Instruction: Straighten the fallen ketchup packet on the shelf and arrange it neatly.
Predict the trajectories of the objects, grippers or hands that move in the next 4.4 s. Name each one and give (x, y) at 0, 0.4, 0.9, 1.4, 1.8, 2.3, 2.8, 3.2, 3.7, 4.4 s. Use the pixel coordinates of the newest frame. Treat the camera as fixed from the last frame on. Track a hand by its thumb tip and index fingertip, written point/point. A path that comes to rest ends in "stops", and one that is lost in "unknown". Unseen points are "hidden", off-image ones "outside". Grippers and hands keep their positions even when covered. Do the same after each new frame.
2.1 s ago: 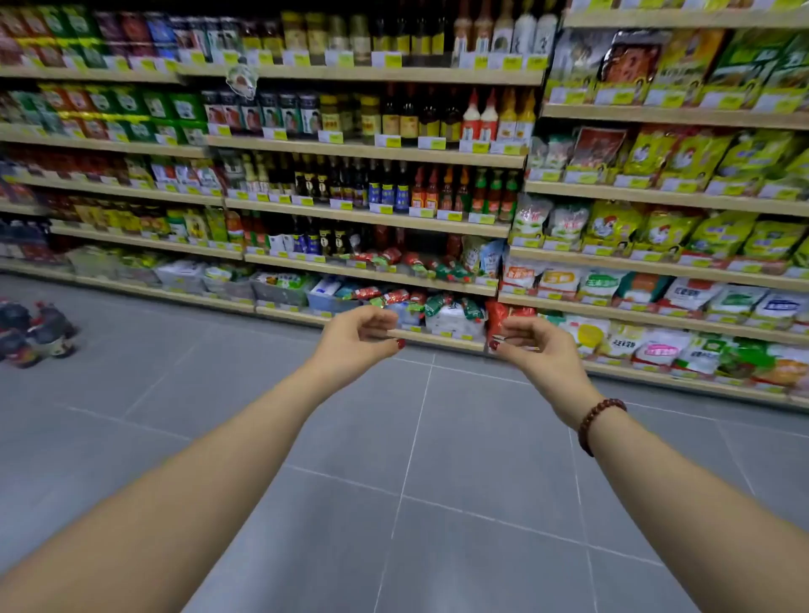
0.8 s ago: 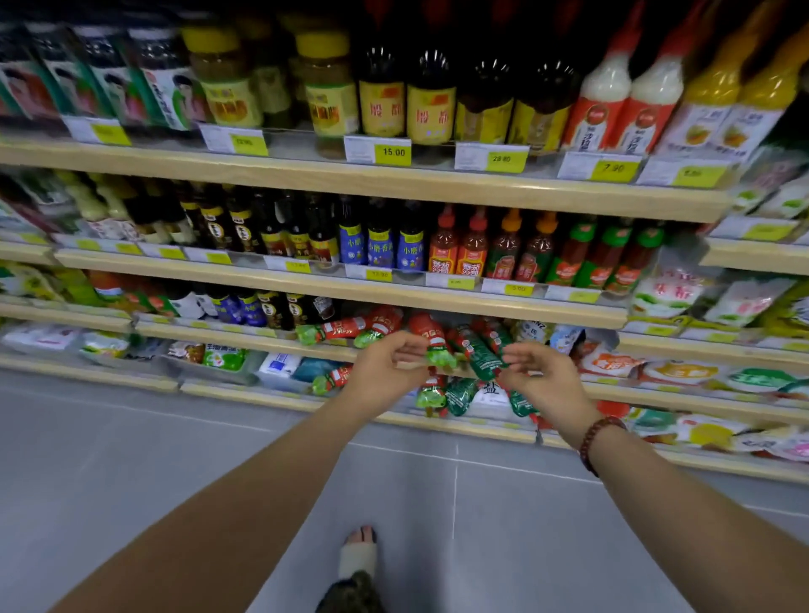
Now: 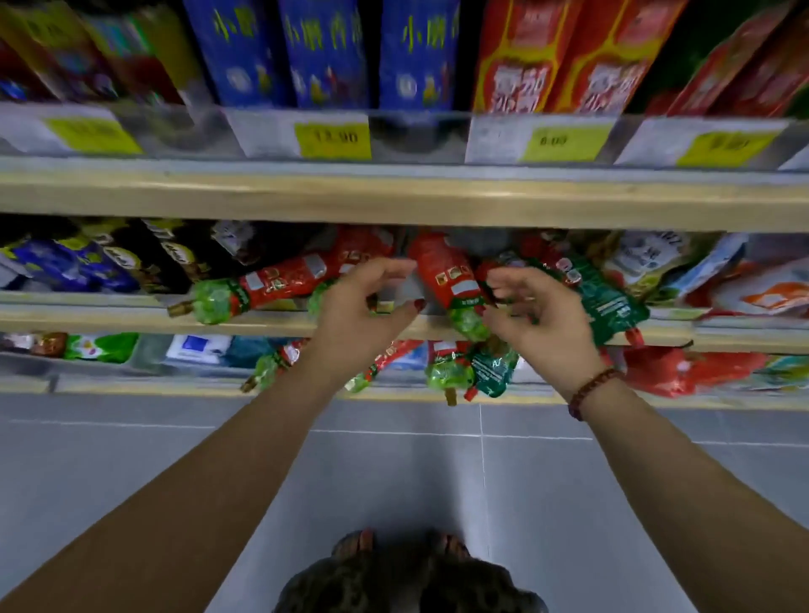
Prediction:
dark green ketchup pouch with red cap: hidden (375, 162) (375, 162) (375, 162) (375, 162) (373, 159) (392, 170) (450, 179) (470, 198) (476, 181)
left hand: (418, 304)/(414, 267) (411, 288)/(410, 256) (364, 263)/(359, 230) (356, 229)/(349, 195) (362, 202)/(348, 158) (372, 197)/(355, 146) (383, 164)/(372, 153) (443, 192)/(431, 163) (467, 216)/(457, 167) (474, 206)/(464, 162)
right hand: (480, 312)/(485, 277) (463, 301)/(470, 273) (450, 278)/(455, 250) (431, 229)/(440, 200) (397, 179)/(413, 148) (380, 157)/(390, 151) (404, 157)/(409, 158) (466, 159)/(474, 142) (478, 193)/(485, 175) (482, 276)/(485, 252)

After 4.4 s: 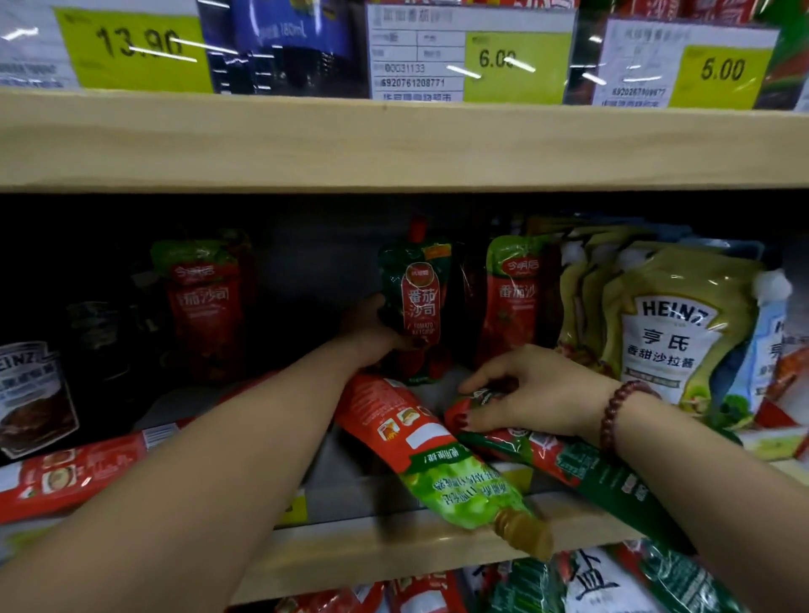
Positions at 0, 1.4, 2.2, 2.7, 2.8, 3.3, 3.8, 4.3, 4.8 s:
red ketchup pouch with light green top: (514, 301) (514, 301) (517, 300) (514, 302) (509, 308) (473, 300) (411, 313) (308, 325) (222, 309)
left hand: (423, 346)/(402, 306) (484, 308)/(467, 277) (519, 297)/(497, 269) (512, 306)/(504, 270) (507, 306)/(499, 267) (469, 285)/(465, 243) (410, 287)/(417, 234) (306, 298)/(307, 246) (145, 447)/(169, 405)
right hand: (455, 419)/(451, 388) (571, 379)/(570, 335) (602, 489)/(575, 423) (587, 481)/(576, 427) (592, 479)/(577, 427) (581, 463)/(589, 407) (417, 315)/(442, 269) (331, 300)/(342, 258) (241, 281)/(265, 252)

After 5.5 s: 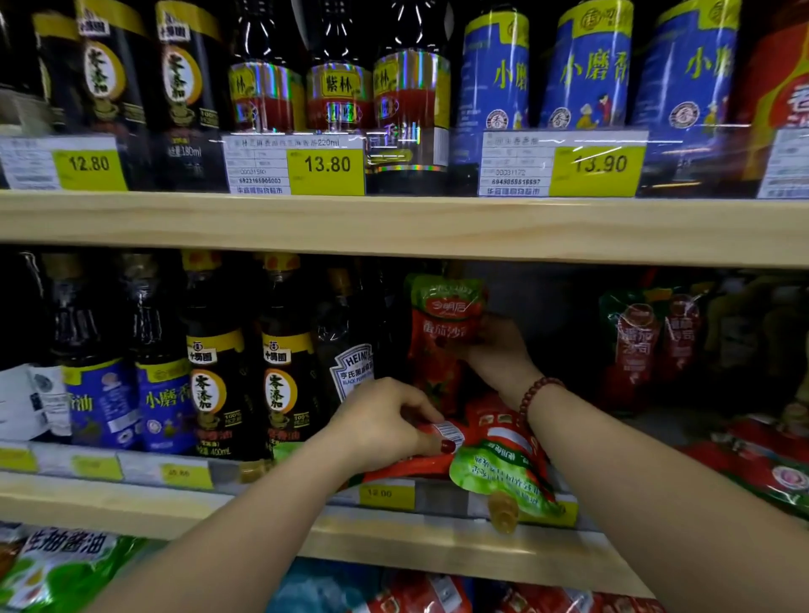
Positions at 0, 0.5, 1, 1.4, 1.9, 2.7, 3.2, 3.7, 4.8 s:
red ketchup pouch with light green top: (506, 458) (506, 458) (506, 458) (506, 458) (506, 458) (515, 402) (512, 375) (503, 368) (510, 360)
left hand: (444, 442)/(445, 421) (446, 443)/(446, 418) (450, 443)/(450, 418) (450, 445)/(449, 422) (459, 405)/(469, 399) (465, 371)/(471, 364) (522, 358)/(504, 330) (511, 344)/(491, 318) (508, 392)/(478, 309)
right hand: (435, 340)/(442, 325) (435, 384)/(436, 343) (426, 378)/(429, 342) (458, 369)/(460, 340) (534, 437)/(517, 389) (545, 381)/(558, 398) (532, 335)/(538, 327) (528, 457)/(534, 411) (546, 499)/(543, 491)

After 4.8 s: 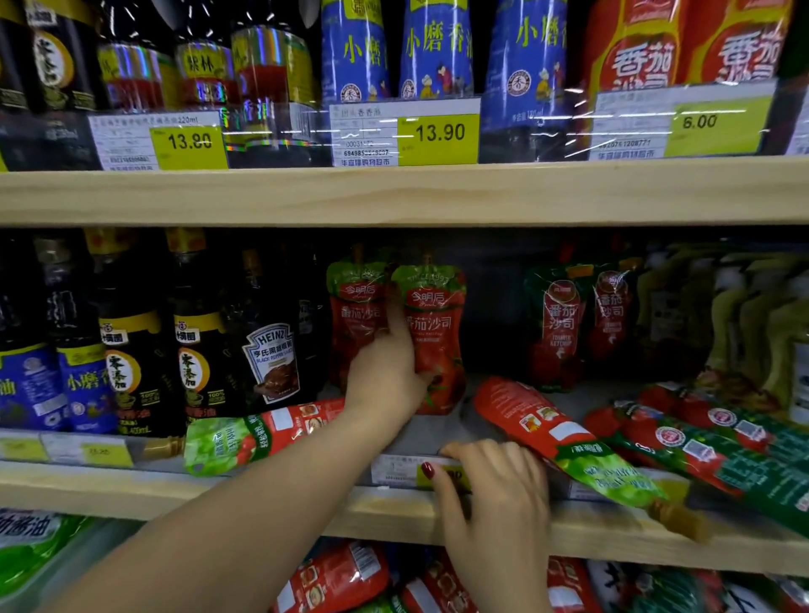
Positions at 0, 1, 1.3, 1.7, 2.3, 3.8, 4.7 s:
red ketchup pouch with light green top: (430, 336) (437, 328) (432, 314) (432, 314) (432, 314) (432, 314) hidden
red ketchup pouch with light green top: (562, 439) (562, 439) (562, 439) (575, 452) (596, 445) (439, 365) (423, 350)
left hand: (431, 369)/(397, 288) (432, 360)/(437, 287) (473, 396)/(491, 337) (519, 444)/(548, 390) (535, 445)/(559, 383) (436, 384)/(437, 357) (426, 376)/(394, 280)
right hand: (439, 463)/(442, 457) (436, 464)/(441, 460) (444, 475)/(438, 448) (579, 540)/(565, 423) (602, 433)/(602, 432) (440, 412)/(455, 358) (428, 388)/(469, 311)

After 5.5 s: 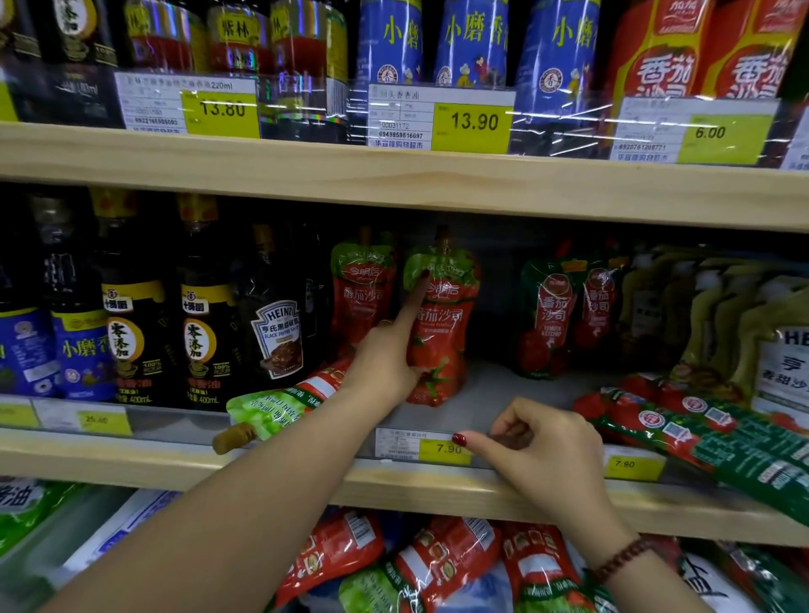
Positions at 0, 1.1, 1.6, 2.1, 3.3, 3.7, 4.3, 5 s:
red ketchup pouch with light green top: (300, 398) (320, 403) (315, 398) (364, 348) (362, 338) (353, 337) (354, 327) (357, 324)
left hand: (429, 361)/(422, 269) (301, 347)/(309, 345) (261, 348)/(267, 344) (292, 354)/(298, 335) (355, 374)/(352, 282) (353, 381)/(350, 293) (354, 373)/(373, 284) (360, 368)/(374, 282)
right hand: (460, 435)/(497, 446) (307, 449)/(314, 377) (345, 416)/(309, 379) (373, 323)/(364, 331) (392, 441)/(410, 441) stops

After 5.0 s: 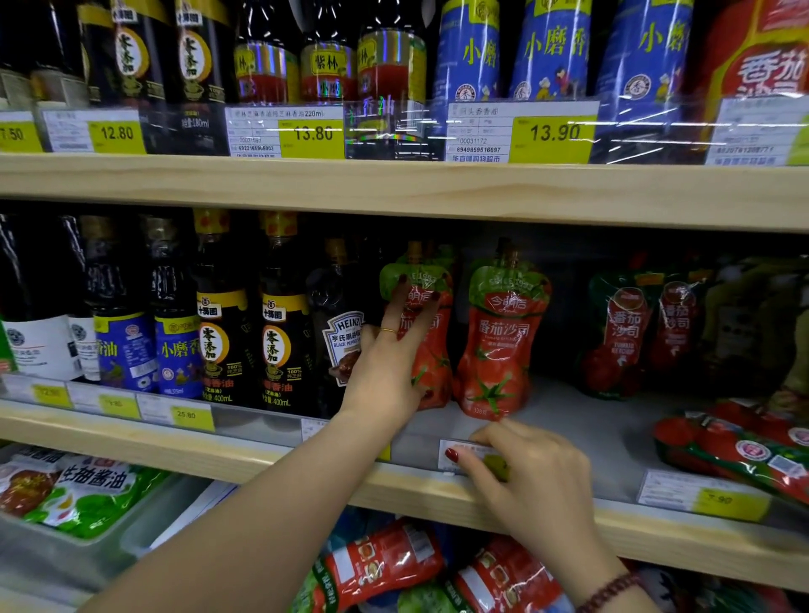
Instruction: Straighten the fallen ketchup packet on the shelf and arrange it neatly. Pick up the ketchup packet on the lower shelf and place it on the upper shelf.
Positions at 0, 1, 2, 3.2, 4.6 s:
dark green ketchup pouch with red cap: (752, 458) (752, 458) outside (693, 382) (680, 356)
left hand: (421, 378)/(438, 293) (468, 400)/(469, 344) (694, 479)/(688, 470) (664, 389)/(662, 367) (638, 400)/(657, 300)
right hand: (456, 450)/(476, 456) (489, 451)/(497, 443) outside (692, 474)/(698, 464) (694, 474)/(690, 475)

